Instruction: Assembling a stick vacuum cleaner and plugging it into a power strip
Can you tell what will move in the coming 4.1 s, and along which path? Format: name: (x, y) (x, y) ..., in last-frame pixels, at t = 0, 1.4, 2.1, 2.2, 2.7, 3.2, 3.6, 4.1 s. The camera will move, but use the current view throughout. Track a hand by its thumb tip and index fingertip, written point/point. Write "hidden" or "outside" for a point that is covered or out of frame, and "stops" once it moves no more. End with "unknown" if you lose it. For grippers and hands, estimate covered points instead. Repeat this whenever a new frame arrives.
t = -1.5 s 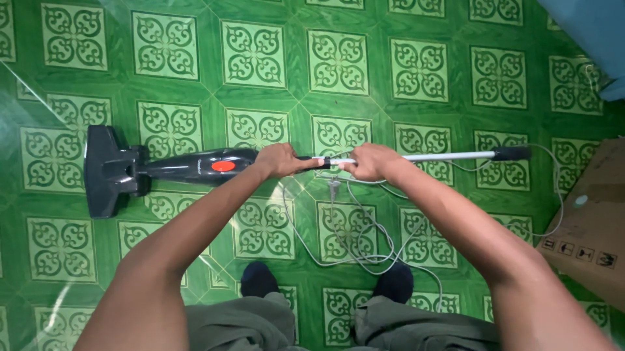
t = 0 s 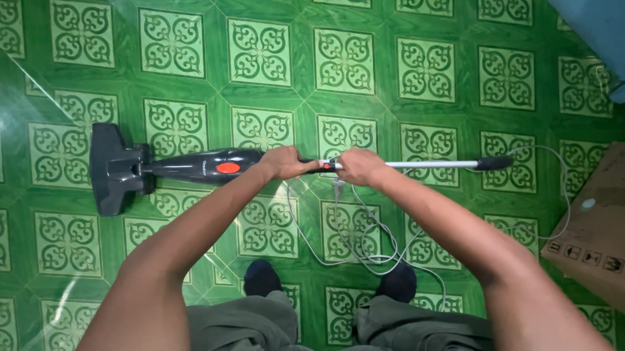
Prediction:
silver vacuum handle tube with black grip: (422, 165) (429, 163) (427, 163) (425, 163) (417, 165) (416, 165) (418, 154) (407, 99)
left hand: (325, 164)/(298, 180) (323, 165)/(296, 179) (325, 162)/(295, 173) (325, 163)/(295, 173) (324, 165)/(295, 176) (323, 165)/(294, 177) (321, 161)/(294, 174) (315, 133)/(290, 148)
right hand: (339, 178)/(348, 179) (347, 176)/(358, 180) (344, 172)/(354, 174) (341, 170)/(350, 172) (339, 179)/(345, 175) (342, 179)/(347, 176) (353, 170)/(352, 164) (387, 140)/(378, 117)

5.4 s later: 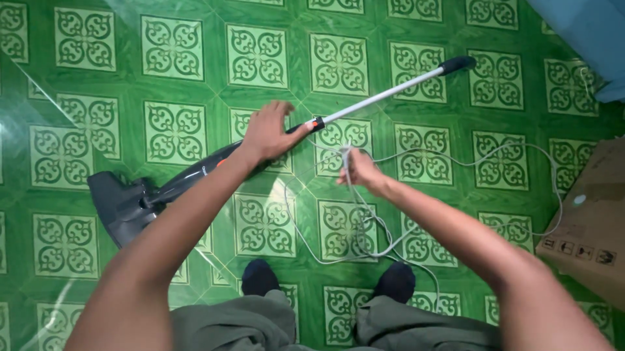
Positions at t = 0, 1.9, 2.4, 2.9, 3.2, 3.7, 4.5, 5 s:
black stick vacuum body with floor head: (200, 173) (224, 177) stops
silver vacuum handle tube with black grip: (395, 90) (410, 66) (410, 66) (410, 66) (410, 66) (410, 66) (410, 66) hidden
grey power plug with cord: (346, 156) outside hidden hidden hidden hidden hidden hidden
right hand: (350, 142)/(344, 156) outside/(483, 10) unknown

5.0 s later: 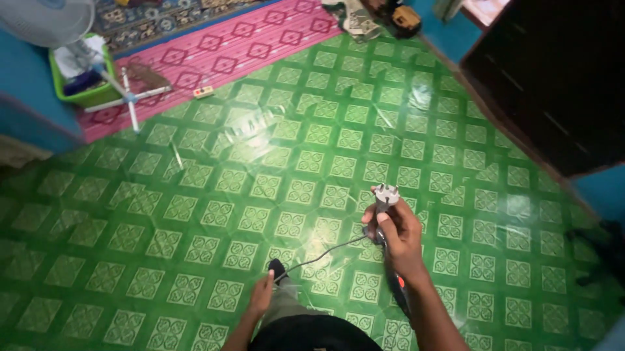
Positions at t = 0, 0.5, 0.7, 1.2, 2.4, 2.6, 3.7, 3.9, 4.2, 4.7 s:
grey power plug with cord: (386, 197) (335, 142) (322, 132) (287, 119) (248, 3) outside outside outside outside outside
left hand: (272, 271)/(275, 289) (255, 239)/(251, 255) (242, 220)/(237, 232) (212, 194)/(218, 199) (189, 215)/(191, 227) (189, 230)/(193, 244) (145, 171)/(147, 180) (135, 162)/(138, 172) (136, 160)/(140, 168) (123, 130)/(128, 138)
right hand: (379, 213)/(374, 190) (324, 157)/(323, 146) (311, 146)/(311, 136) (285, 130)/(287, 122) (247, 12)/(249, 20) outside/(235, 3) outside outside outside outside

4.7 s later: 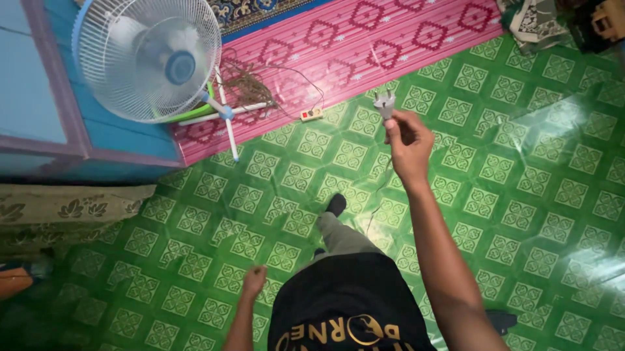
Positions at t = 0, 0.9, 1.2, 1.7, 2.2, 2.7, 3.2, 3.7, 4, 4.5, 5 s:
grey power plug with cord: (385, 104) (373, 61) (364, 48) (333, 32) (340, 44) (330, 72) (325, 88) (329, 100) (325, 104) (318, 107) (317, 107)
left hand: (266, 263)/(268, 268) (283, 192)/(281, 195) (277, 172)/(270, 172) (258, 148)/(254, 147) (271, 156)/(270, 144) (306, 158)/(306, 155) (323, 154)/(325, 140) (323, 139)/(326, 132) (323, 141)/(327, 138) (323, 145)/(327, 141) (327, 148)/(330, 146)
right hand: (389, 118)/(385, 114) (379, 72)/(378, 67) (367, 58)/(367, 54) (335, 40)/(338, 38) (341, 48)/(343, 50) (332, 76)/(333, 74) (329, 89)/(329, 88) (329, 100)/(332, 98) (327, 103)/(330, 104) (322, 105)/(323, 107) (317, 105)/(320, 106)

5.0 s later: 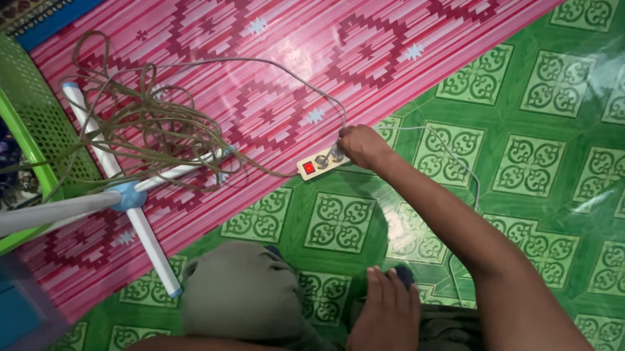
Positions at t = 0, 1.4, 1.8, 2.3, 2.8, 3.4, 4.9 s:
left hand: (415, 312)/(414, 287) (420, 314)/(418, 288) (418, 314)/(420, 293) (412, 309)/(415, 291) (412, 308)/(413, 299) (417, 311)/(417, 304) (409, 303)/(406, 282)
right hand: (339, 149)/(345, 149) (338, 155)/(346, 157) (337, 156)/(344, 159) (338, 155)/(343, 160) (340, 156)/(345, 161) (338, 155)/(342, 161) (352, 165)/(347, 138)

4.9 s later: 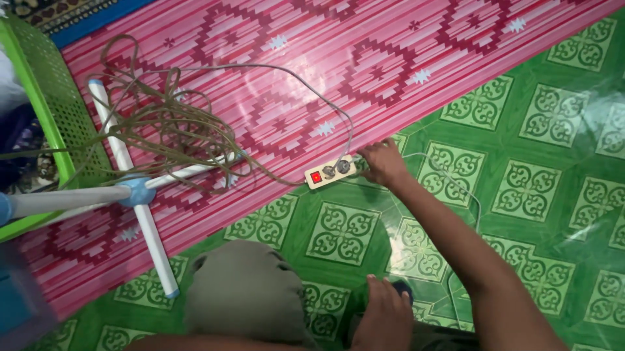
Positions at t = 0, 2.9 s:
grey power plug with cord: (344, 166) (434, 70)
left hand: (409, 317)/(406, 295) (388, 337)/(381, 341)
right hand: (359, 178)/(355, 152) (431, 84)/(428, 79)

